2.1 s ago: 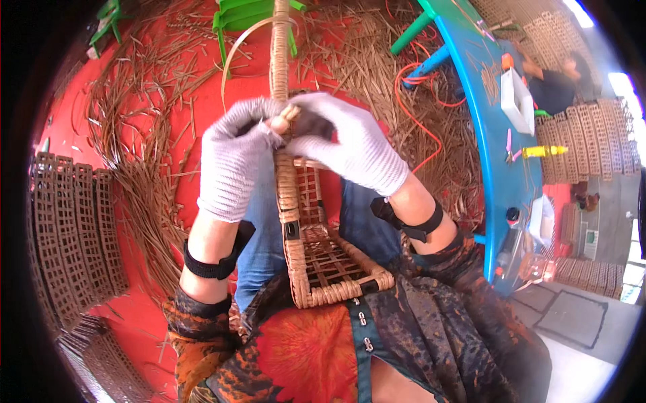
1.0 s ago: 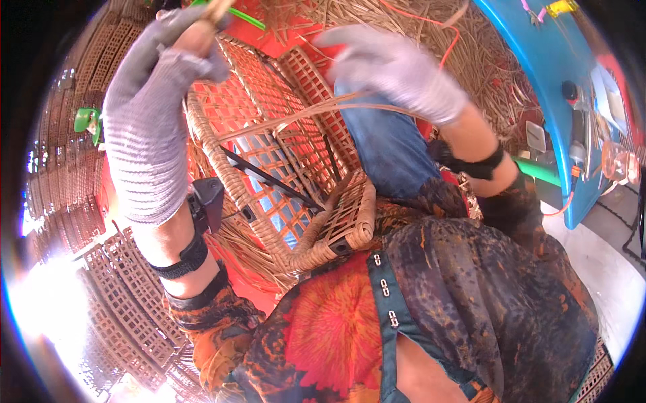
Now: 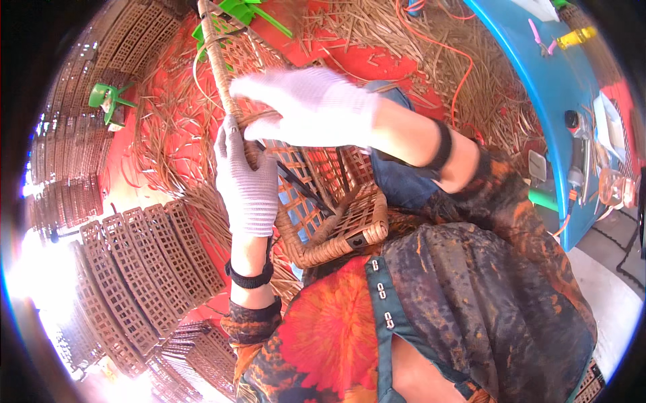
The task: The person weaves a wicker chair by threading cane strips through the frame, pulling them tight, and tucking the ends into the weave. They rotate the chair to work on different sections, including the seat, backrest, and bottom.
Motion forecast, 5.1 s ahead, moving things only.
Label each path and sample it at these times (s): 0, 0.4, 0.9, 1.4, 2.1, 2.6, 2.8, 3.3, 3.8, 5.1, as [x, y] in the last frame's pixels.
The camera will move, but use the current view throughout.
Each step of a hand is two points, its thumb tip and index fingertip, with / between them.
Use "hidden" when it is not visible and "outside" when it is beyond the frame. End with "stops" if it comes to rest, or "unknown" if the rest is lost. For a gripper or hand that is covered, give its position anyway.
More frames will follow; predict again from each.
woven wicker chair frame: [298, 161] [289, 149] [277, 163] [282, 165] [278, 161] [269, 123] [263, 120] [270, 117] [276, 127] [275, 130]
bunch of cane strips: [257, 117] [319, 94] [316, 82] [251, 127] [307, 94] [276, 140] [281, 127] [291, 106] stops
bunch of cane strips: [198, 62] [198, 62] [198, 62] [198, 62] [198, 62] [198, 62] [178, 72] [146, 56] [152, 24] [210, 95]
left hand: [259, 152]/[229, 117] [253, 153]/[223, 121] [239, 171]/[207, 144] [241, 167]/[207, 139] [234, 167]/[202, 142] [229, 160]/[207, 134] [185, 106]/[196, 104] [102, 68]/[108, 57] [104, 30]/[115, 18] [129, 281]/[126, 282]
right hand: [264, 121]/[258, 88] [389, 71]/[388, 59] [448, 50]/[443, 47] [262, 104]/[258, 104] [390, 74]/[391, 54] [283, 145]/[289, 151] [294, 120]/[294, 126] [300, 67]/[300, 70] [311, 71]/[310, 74] [352, 13]/[346, 17]

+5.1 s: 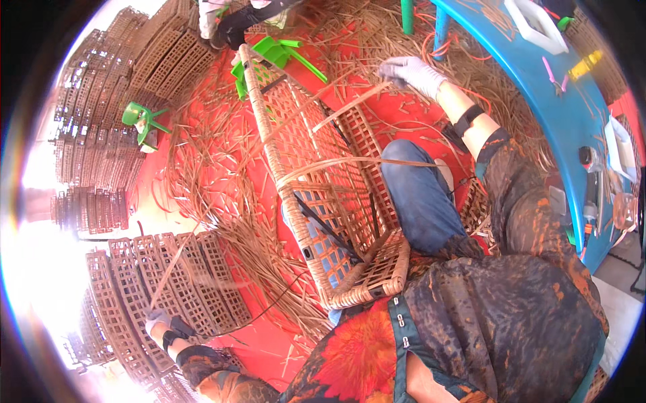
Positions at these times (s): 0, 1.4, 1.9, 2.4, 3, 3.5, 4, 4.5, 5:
woven wicker chair frame: [323, 181] [323, 181] [323, 181] [323, 181] [323, 181] [323, 181] [323, 181] [312, 190] [306, 196]
bunch of cane strips: [257, 146] [278, 121] [287, 131] [291, 130] [289, 148] [299, 127] [342, 147] [310, 138] [305, 134]
left hand: [155, 307]/[150, 307] [122, 225]/[120, 217] [213, 139]/[224, 124] [213, 157]/[220, 145] [199, 148]/[208, 140] [261, 99]/[265, 91] [228, 110]/[219, 103] [235, 106]/[239, 103] [235, 107]/[239, 106]
right hand: [385, 71]/[379, 74] [513, 94]/[513, 99] [304, 150]/[313, 154] [415, 108]/[422, 107] [385, 88]/[380, 77] [277, 81]/[269, 75] outside/[363, 17] [307, 149]/[321, 151] [291, 126]/[303, 131]

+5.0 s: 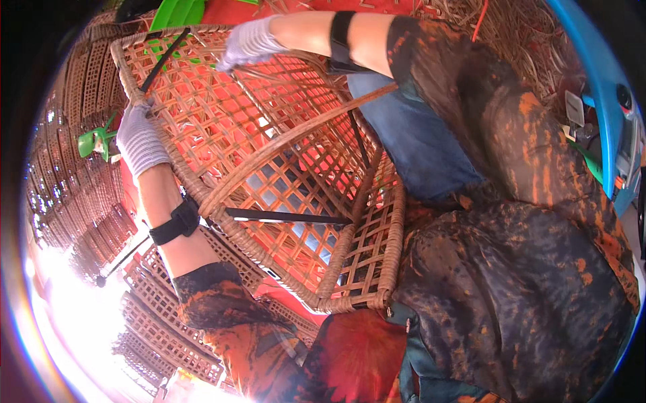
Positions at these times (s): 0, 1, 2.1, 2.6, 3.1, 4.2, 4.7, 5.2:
woven wicker chair frame: [268, 156] [253, 142] [259, 140] [263, 126] [271, 119] [268, 128] [267, 125] [259, 129]
bunch of cane strips: [247, 73] [208, 74] [164, 89] [163, 76] [170, 72] [169, 82] [168, 81] [156, 84]
left hand: [145, 98]/[151, 91] [149, 100]/[159, 92] [146, 107]/[157, 94] [146, 101]/[150, 87] [150, 74]/[160, 79] [146, 88]/[156, 82] [145, 85]/[158, 80] [145, 98]/[146, 86]
right hand: [221, 76]/[240, 73] [188, 80]/[206, 67] [165, 89]/[176, 89] [161, 82]/[172, 84] [168, 71]/[172, 72] [172, 73]/[175, 75] [169, 76]/[173, 82] [155, 80]/[161, 82]

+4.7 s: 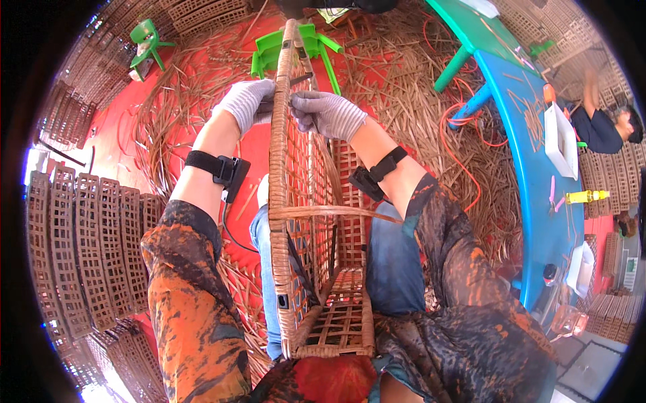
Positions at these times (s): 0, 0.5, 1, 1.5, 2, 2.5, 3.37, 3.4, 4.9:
woven wicker chair frame: [311, 199] [308, 198] [308, 195] [319, 201] [316, 200] [317, 204] [301, 205] [297, 204] [297, 220]
bunch of cane strips: [333, 211] [333, 211] [333, 211] [333, 211] [333, 211] [333, 211] [333, 211] [333, 211] [353, 225]
bunch of cane strips: [286, 101] [281, 92] [292, 82] [386, 109] [356, 116] [371, 140] [367, 128] [366, 131] [362, 176]
left hand: [274, 82]/[279, 90] [265, 89]/[271, 82] [261, 71]/[262, 68] [295, 131]/[267, 91] [296, 132]/[275, 95] [292, 132]/[272, 95] [274, 135]/[255, 103] [272, 135]/[254, 103] [264, 132]/[257, 99]
right hand: [293, 101]/[286, 105] [287, 91]/[283, 95] [285, 86]/[292, 83] [449, 148]/[452, 146] [349, 75]/[357, 67] [466, 223]/[466, 223] [444, 171]/[439, 166] [465, 194]/[463, 189] [384, 221]/[373, 238]

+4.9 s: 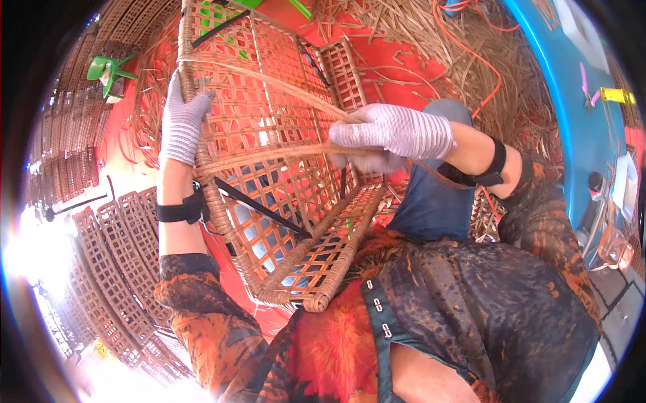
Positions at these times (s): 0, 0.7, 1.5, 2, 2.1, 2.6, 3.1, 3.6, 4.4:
woven wicker chair frame: [278, 156] [267, 143] [239, 113] [174, 86] [183, 115] [213, 131] [264, 175] [326, 192] [318, 194]
bunch of cane strips: [313, 150] [291, 119] [292, 88] [296, 37] [253, 73] [301, 90] hidden hidden hidden
bunch of cane strips: [298, 93] [283, 77] hidden hidden hidden hidden hidden hidden hidden
left hand: [205, 91]/[189, 67] [174, 146]/[165, 130] [138, 183]/[127, 162] [302, 207]/[307, 198] [340, 232]/[356, 216] [160, 223]/[146, 188] [302, 276]/[287, 261] [229, 274]/[232, 266] [409, 132]/[406, 107]
right hand: [341, 137]/[341, 159] [383, 71]/[385, 72] [387, 31]/[397, 33] outside [260, 0]/outside outside [241, 80]/[224, 74] [353, 78]/[312, 72] [463, 84]/[449, 70]

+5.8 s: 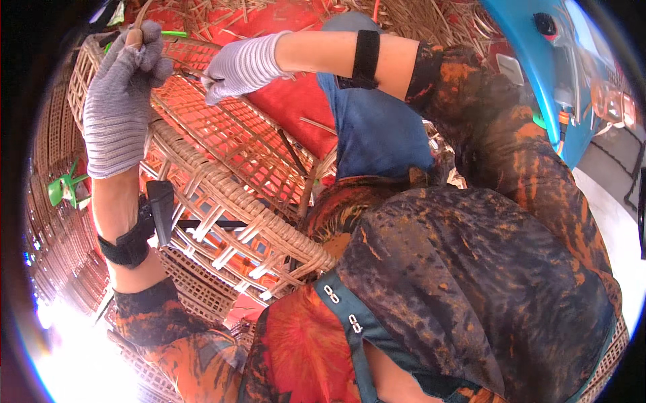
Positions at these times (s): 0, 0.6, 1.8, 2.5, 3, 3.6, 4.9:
bunch of cane strips: [177, 69] [163, 56] [114, 82] [64, 159] [74, 187] [155, 121] [180, 179]
left hand: [133, 40]/[161, 24] [106, 43]/[133, 22] unknown
right hand: [211, 100]/[221, 94] [205, 80]/[210, 72] [288, 24]/[294, 33] [61, 167]/[71, 161] [91, 215]/[121, 207] outside [215, 111]/[216, 109]

